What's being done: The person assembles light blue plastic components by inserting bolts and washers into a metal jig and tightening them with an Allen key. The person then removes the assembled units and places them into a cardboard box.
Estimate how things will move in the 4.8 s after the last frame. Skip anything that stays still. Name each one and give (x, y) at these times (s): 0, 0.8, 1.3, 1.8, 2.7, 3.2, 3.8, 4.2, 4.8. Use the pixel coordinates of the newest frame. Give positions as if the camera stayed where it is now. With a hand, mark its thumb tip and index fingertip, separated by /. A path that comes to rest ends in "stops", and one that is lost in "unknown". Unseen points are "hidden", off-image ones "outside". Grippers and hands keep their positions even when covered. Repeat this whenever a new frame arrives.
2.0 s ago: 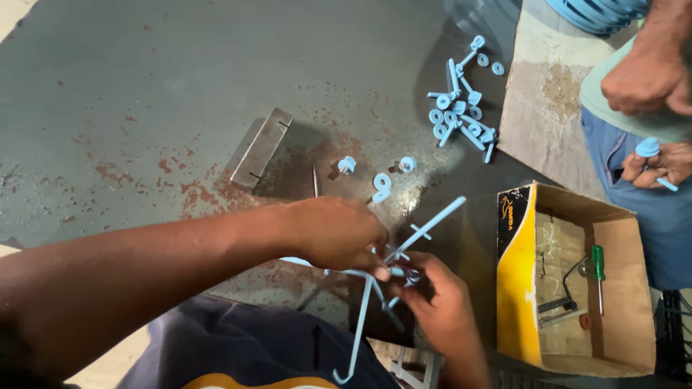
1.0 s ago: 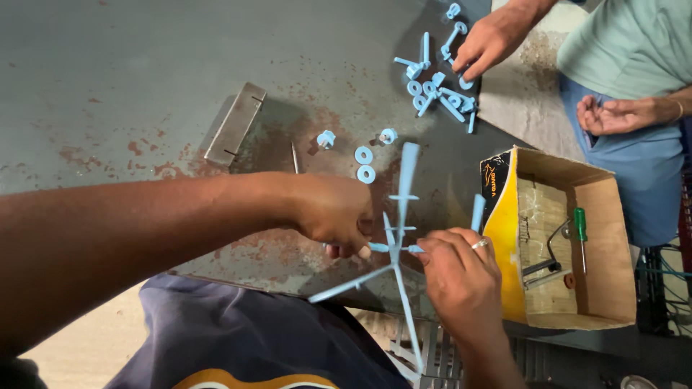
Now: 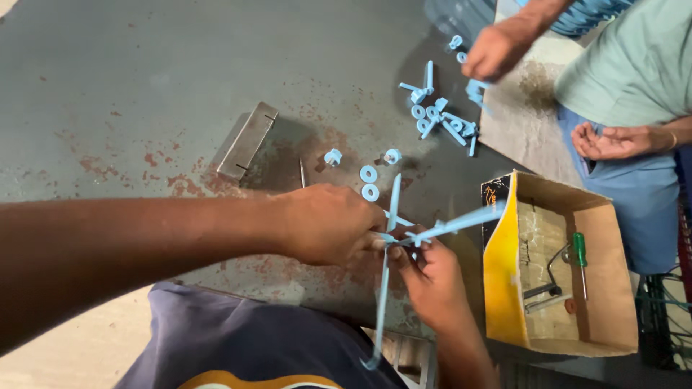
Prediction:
light blue branched plastic sprue: (389, 242) (432, 255) (500, 254) (530, 239) (528, 340) outside outside outside hidden
light blue L-shaped plastic piece: hidden hidden hidden hidden (452, 315) hidden hidden hidden (406, 173)
left hand: (371, 248)/(362, 233) (414, 231)/(391, 219) (435, 259)/(453, 249) (476, 236)/(446, 227) (448, 304)/(417, 315) (391, 227)/(389, 208) outside outside (381, 338)/(381, 319)
right hand: (394, 253)/(393, 233) (465, 307)/(446, 284) (577, 226)/(553, 217) (633, 244)/(631, 255) (519, 331)/(526, 314) outside outside outside outside

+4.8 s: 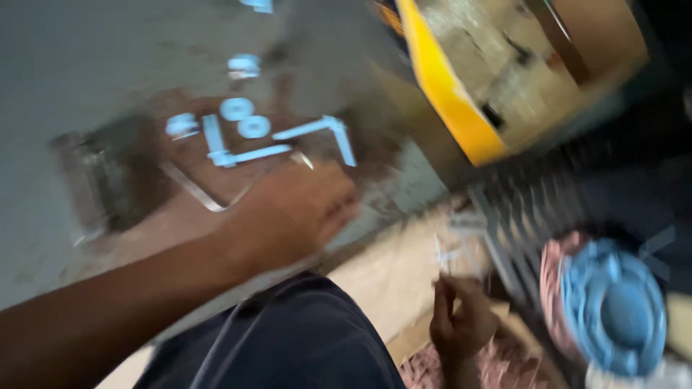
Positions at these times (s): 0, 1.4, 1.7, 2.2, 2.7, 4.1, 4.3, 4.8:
slotted metal jig block: (86, 186) (24, 93) (33, 84) (70, 47) (64, 76) outside outside outside
long silver Allen key: (200, 194) (200, 194) (200, 194) (200, 194) (200, 194) (204, 157) (213, 148) (164, 104)
light blue plastic cap with metal insert: (243, 67) outside (173, 16) (115, 29) (146, 35) (27, 41) hidden hidden
left hand: (351, 225)/(342, 209) (132, 129)/(95, 128) (145, 73)/(147, 76) (207, 75)/(153, 5) (208, 100)/(149, 17) (48, 16)/(85, 30) (55, 17)/(90, 27) (74, 21)/(100, 31)
right hand: (433, 283)/(439, 277) (258, 11)/outside (218, 24)/outside (201, 42)/(183, 1) (219, 50)/(213, 20) (234, 170)/(241, 168) (235, 167)/(249, 160) (196, 136)/(212, 139)

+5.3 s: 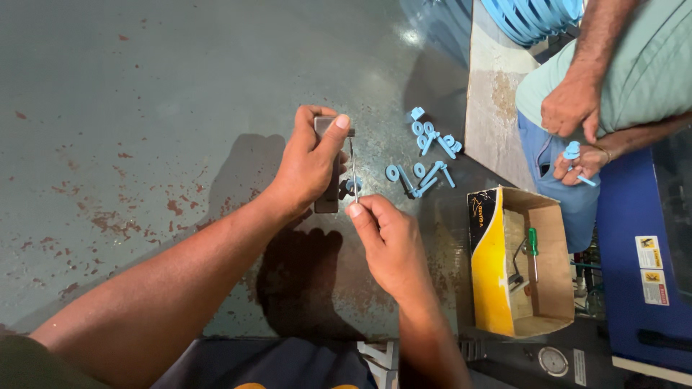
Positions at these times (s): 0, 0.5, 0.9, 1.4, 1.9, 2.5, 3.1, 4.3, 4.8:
slotted metal jig block: (330, 169) (328, 167) (331, 168) (347, 169) (350, 163) (350, 222) (382, 181) (344, 241) (337, 230)
long silver Allen key: (355, 178) (356, 173) (355, 172) (363, 190) (384, 182) (412, 172) (424, 241) (412, 163) (396, 177)
left hand: (345, 119)/(334, 120) (343, 119)/(330, 119) (348, 124)/(332, 122) (371, 151)/(351, 128) (382, 143)/(356, 126) (394, 184)/(368, 178) (402, 195)/(380, 161) (403, 188)/(379, 176) (379, 162)/(358, 162)
right hand: (351, 205)/(355, 208) (353, 204)/(359, 208) (351, 200)/(358, 205) (347, 215)/(354, 231) (363, 194)/(358, 181) (442, 146)/(439, 140) (371, 281)/(358, 244) (425, 156)/(423, 151) (424, 165)/(431, 182)

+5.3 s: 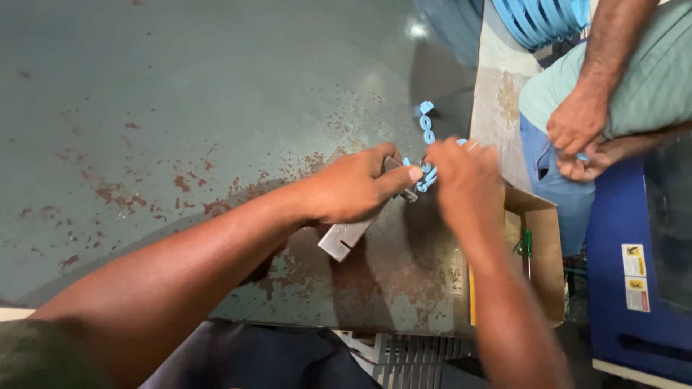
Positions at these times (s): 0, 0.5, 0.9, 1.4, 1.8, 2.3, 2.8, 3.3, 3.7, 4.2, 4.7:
slotted metal jig block: (353, 227) (354, 216) (354, 240) (348, 218) (353, 217) (349, 245) (346, 232) (344, 229) (348, 223) (347, 218) (343, 221)
long silver Allen key: (425, 162) (381, 221) (427, 175) (388, 197) (403, 190) (423, 180) (411, 196) (396, 214) (383, 230) (392, 215) hidden
left hand: (417, 171)/(395, 167) (398, 151)/(375, 150) (410, 192)/(390, 179) (403, 163)/(386, 159) (392, 167)/(370, 160) (400, 199)/(379, 191) (406, 192)/(390, 189) (401, 183)/(385, 187) (394, 169)/(379, 176) (390, 165)/(373, 170) (392, 171)/(376, 181)
right hand: (436, 168)/(426, 160) (380, 257)/(378, 250) (448, 159)/(442, 155) (395, 222)/(387, 212) (442, 191)/(436, 184) (447, 164)/(442, 164) (422, 207)/(420, 215) (409, 226)/(403, 224) (384, 265)/(382, 262) (400, 254)/(391, 252) (424, 225)/(419, 225)

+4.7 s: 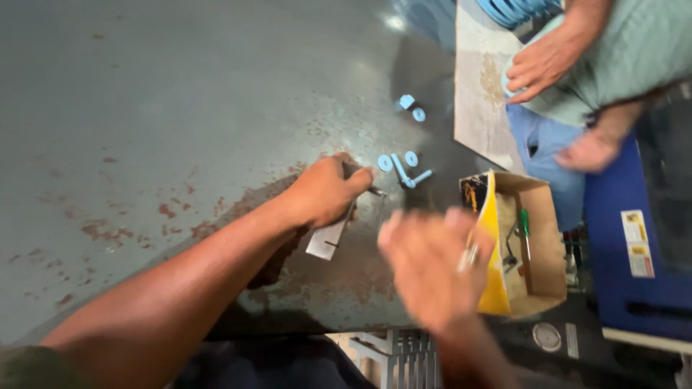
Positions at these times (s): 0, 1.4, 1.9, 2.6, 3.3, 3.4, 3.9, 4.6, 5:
slotted metal jig block: (332, 227) (340, 213) (328, 199) (319, 191) (321, 207) (324, 207) (323, 194) (326, 201) (324, 209)
long silver Allen key: hidden (373, 179) (374, 203) (374, 203) (374, 203) (374, 203) (374, 203) (374, 203) (373, 196)
light blue plastic cap with metal insert: (346, 176) (346, 176) (346, 176) (346, 176) hidden hidden hidden (347, 160) hidden
light blue plastic cap with metal insert: hidden hidden hidden hidden hidden (348, 164) (370, 145) stops
short dark metal pin: (376, 191) (343, 313) hidden hidden hidden hidden hidden hidden hidden
left hand: (374, 174)/(361, 183) (366, 174)/(344, 163) (350, 151)/(333, 150) (349, 155)/(334, 145) (334, 143)/(330, 151) (335, 141)/(329, 148) (326, 131)/(324, 144) (329, 135)/(325, 146) (337, 143)/(331, 150)
right hand: (406, 226)/(401, 227) (375, 214)/(380, 198) (332, 308)/(345, 295) (512, 229)/(517, 229) (351, 172)/(354, 157) (356, 170)/(359, 156) (347, 186)/(347, 165) (355, 165)/(357, 154) (356, 170)/(357, 158)

